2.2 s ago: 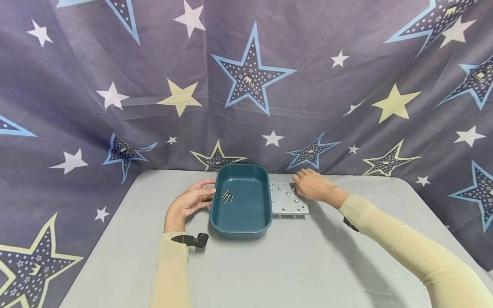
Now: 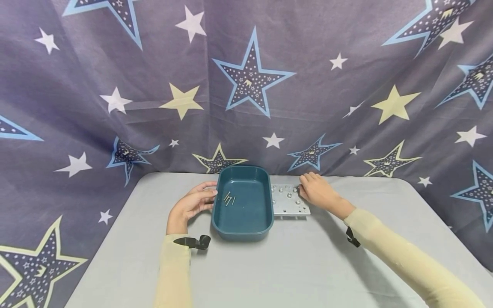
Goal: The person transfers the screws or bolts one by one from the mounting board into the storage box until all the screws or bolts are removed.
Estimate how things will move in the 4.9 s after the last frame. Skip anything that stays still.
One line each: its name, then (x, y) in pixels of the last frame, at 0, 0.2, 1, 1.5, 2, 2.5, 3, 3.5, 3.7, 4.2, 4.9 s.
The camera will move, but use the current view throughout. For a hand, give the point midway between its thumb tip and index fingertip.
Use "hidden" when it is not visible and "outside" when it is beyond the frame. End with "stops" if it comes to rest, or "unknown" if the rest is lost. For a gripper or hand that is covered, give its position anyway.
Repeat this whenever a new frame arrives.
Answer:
thin metal screw: hidden (298, 186) (299, 185) (290, 180) (274, 172) (253, 168) (238, 173) (236, 186) (237, 193) (236, 200) (236, 203)
right hand: (296, 184) (296, 185) (296, 183) (288, 179) (272, 171) (251, 167) (236, 170) (235, 180) (234, 185) (233, 193) (234, 198)

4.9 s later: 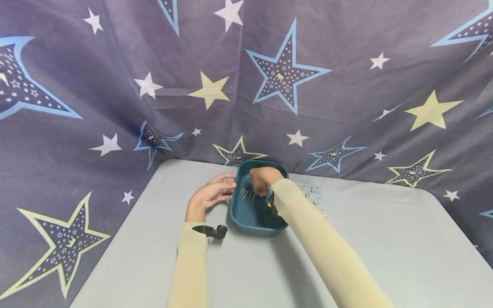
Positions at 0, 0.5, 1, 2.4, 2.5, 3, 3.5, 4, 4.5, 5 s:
right hand: (252, 192) (250, 191) (248, 191) (248, 191) (247, 190) (249, 170) (278, 163) (293, 173) (297, 178) (299, 184)

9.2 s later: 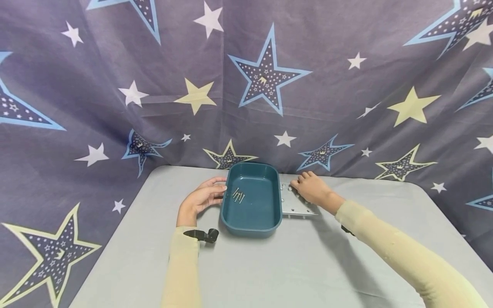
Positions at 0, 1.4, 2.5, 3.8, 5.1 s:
right hand: (292, 185) (292, 183) (292, 185) (291, 186) (293, 175)

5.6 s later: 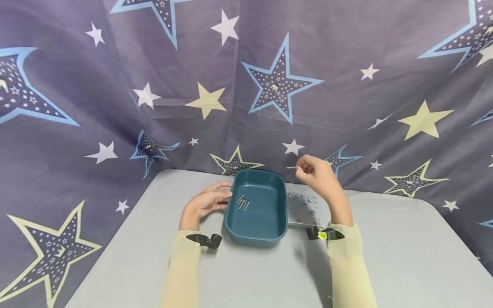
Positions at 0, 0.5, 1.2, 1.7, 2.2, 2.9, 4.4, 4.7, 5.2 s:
thin metal screw: (291, 168) (284, 166) (265, 168) (257, 174) (254, 188) (253, 204) stops
right hand: (291, 170) (283, 167) (264, 167) (255, 172) (252, 179) (249, 197) (293, 184) (294, 190) (295, 203)

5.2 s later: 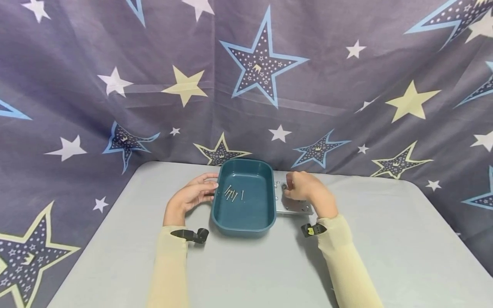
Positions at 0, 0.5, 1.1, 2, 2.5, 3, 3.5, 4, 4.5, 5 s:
right hand: (283, 191) (284, 193) (286, 192) (289, 193) (288, 193) (288, 192) (289, 192) (289, 193) (286, 191) (283, 176)

